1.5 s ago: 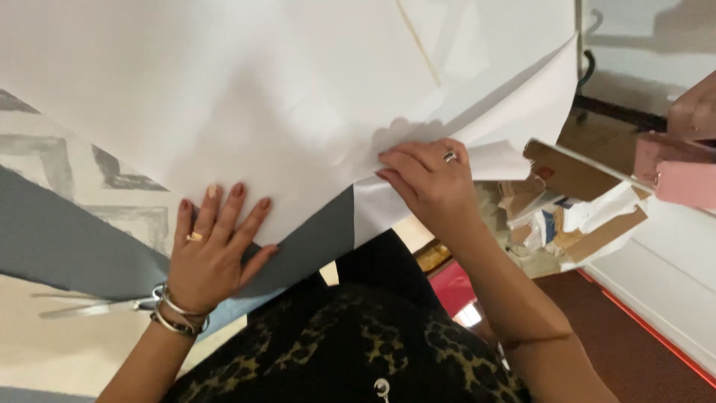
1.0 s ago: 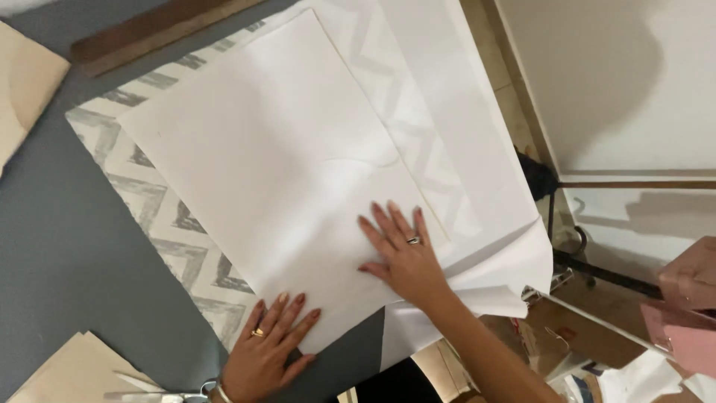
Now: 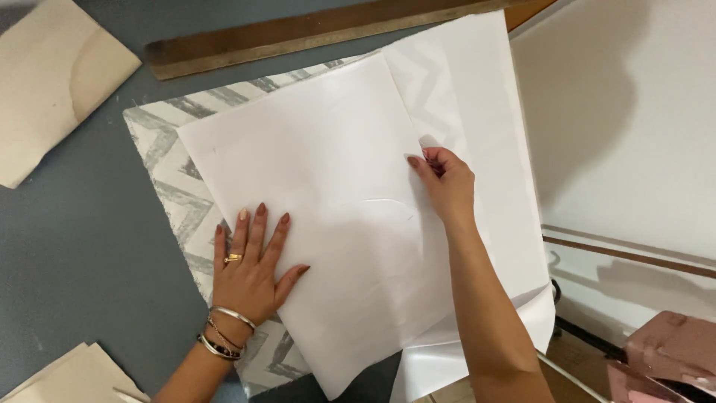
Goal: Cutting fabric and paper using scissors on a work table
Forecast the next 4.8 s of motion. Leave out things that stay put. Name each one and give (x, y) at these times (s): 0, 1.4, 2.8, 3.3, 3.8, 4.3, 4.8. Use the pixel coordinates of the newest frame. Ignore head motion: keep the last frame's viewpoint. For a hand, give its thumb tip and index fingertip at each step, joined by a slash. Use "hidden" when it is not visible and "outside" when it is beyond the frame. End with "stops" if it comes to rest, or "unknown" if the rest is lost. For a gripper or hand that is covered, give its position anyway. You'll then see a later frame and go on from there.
grey chevron patterned fabric: (185, 201) (185, 201) (196, 267) (193, 266) stops
white rectangular pattern piece: (324, 218) (342, 281) (342, 281) (342, 281) (342, 281) (316, 205) (324, 205)
left hand: (307, 268)/(290, 218) (309, 267)/(282, 239) (137, 191)/(129, 230) unknown
right hand: (411, 160)/(420, 158) (365, 274)/(390, 235) (435, 222)/(464, 194) (429, 216)/(463, 189) unknown

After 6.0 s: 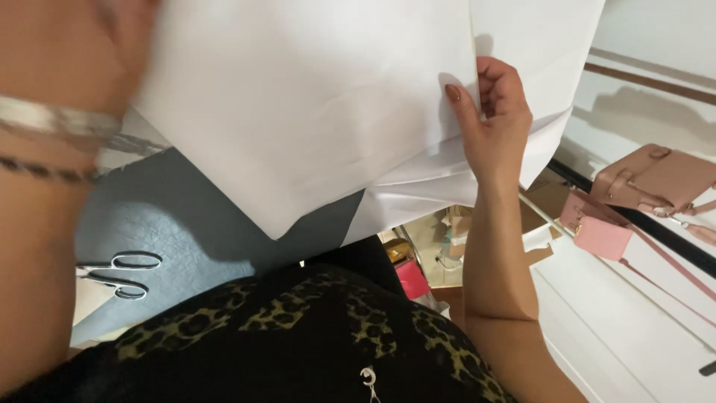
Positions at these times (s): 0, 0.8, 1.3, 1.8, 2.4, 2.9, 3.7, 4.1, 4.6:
silver metal scissors: (101, 272) (101, 272) (101, 272) (85, 273) (74, 275) (170, 298) (373, 236) (363, 252) (343, 305)
white rectangular pattern piece: (308, 90) outside stops
large white lining fabric: (537, 78) (520, 116) (519, 134) (400, 194) (400, 194) (400, 194) (415, 204) (418, 209) (423, 207)
right hand: (453, 85)/(471, 64) (498, 142)/(523, 128) (466, 122)/(489, 104) unknown

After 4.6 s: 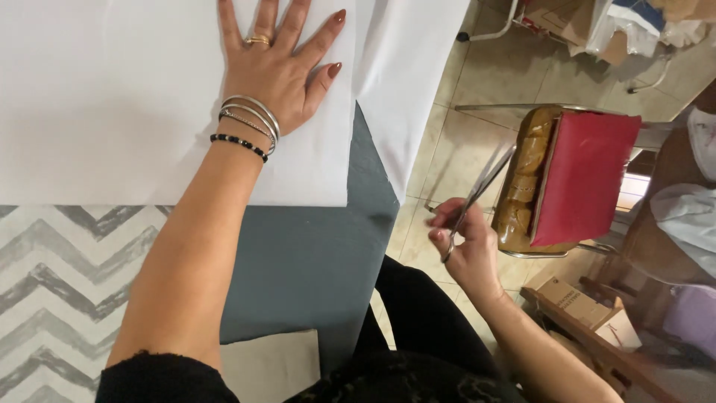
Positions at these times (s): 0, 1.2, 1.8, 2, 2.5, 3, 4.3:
silver metal scissors: (471, 201) (335, 141) (336, 143) (335, 139) (334, 121) (335, 121) (331, 72)
left hand: (337, 67)/(341, 17) (314, 59)/(324, 11) stops
right hand: (432, 229)/(438, 217) (327, 178)/(340, 192) (328, 175)/(340, 193) (327, 170)/(343, 194) (327, 151)/(349, 183) (329, 150)/(350, 181) (326, 101)/(352, 143)

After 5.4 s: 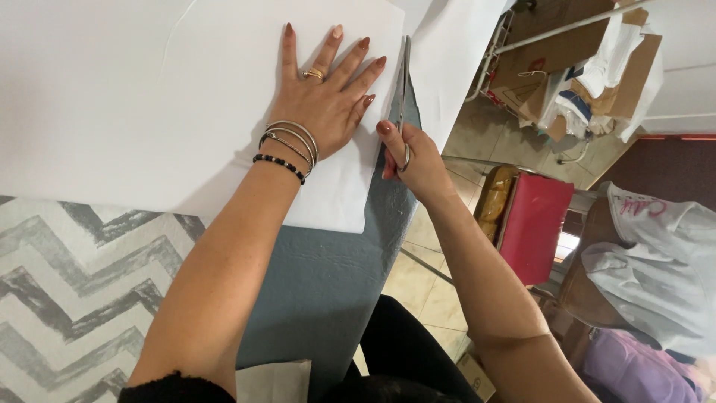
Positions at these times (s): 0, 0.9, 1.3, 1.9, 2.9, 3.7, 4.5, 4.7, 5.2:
silver metal scissors: (404, 103) (407, 59) (406, 66) (441, 57) (465, 23) (461, 9) outside outside outside
left hand: (371, 100)/(384, 60) (371, 102)/(382, 59) (372, 102)/(381, 59) (379, 93)/(385, 53) (432, 47)/outside (442, 39)/outside (444, 30)/outside (443, 30)/outside (442, 28)/outside
right hand: (380, 122)/(391, 160) (388, 77)/(394, 125) (385, 80)/(391, 129) (430, 76)/(436, 117) (478, 59)/(484, 62) (488, 43)/(496, 30) (480, 35)/(480, 29) (475, 33)/(479, 26) (467, 27)/(469, 23)

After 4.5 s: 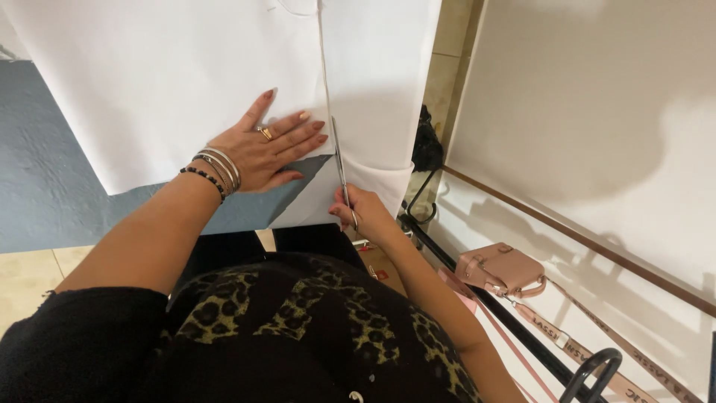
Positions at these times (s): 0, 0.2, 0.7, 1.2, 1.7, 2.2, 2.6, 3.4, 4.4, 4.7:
silver metal scissors: (342, 174) (342, 171) (342, 164) (341, 157) (338, 141) (335, 128) (335, 125) (335, 107) (330, 60) (329, 62)
left hand: (304, 177)/(326, 136) (304, 177)/(327, 137) (304, 175)/(329, 139) (303, 175)/(330, 144) (303, 174)/(330, 146) (306, 173)/(332, 145) (304, 169)/(330, 143) (303, 145)/(314, 118) (305, 12)/outside (302, 13)/outside
right hand: (326, 209)/(337, 208) (327, 205)/(339, 206) (329, 197)/(337, 198) (326, 192)/(336, 196) (324, 173)/(332, 178) (324, 161)/(331, 169) (320, 157)/(330, 165) (317, 140)/(328, 148) (315, 99)/(328, 107) (313, 100)/(327, 110)

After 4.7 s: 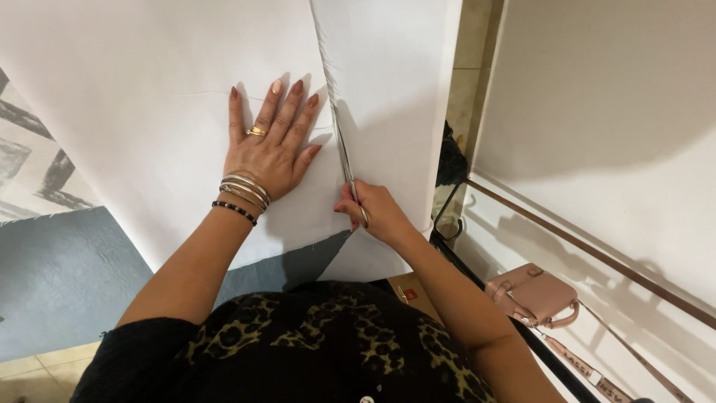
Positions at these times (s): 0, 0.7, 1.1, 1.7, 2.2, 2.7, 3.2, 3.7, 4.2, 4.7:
silver metal scissors: (347, 166) (344, 137) (339, 124) (334, 100) (330, 76) (325, 51) (323, 29) (319, 2) outside outside
right hand: (335, 203)/(347, 207) (328, 176)/(341, 180) (326, 161)/(338, 165) (319, 137)/(331, 144) (316, 113)/(329, 126) (310, 91)/(325, 106) (310, 69)/(321, 86) (302, 45)/(315, 63) (294, 17)/(309, 40) outside/(304, 11)

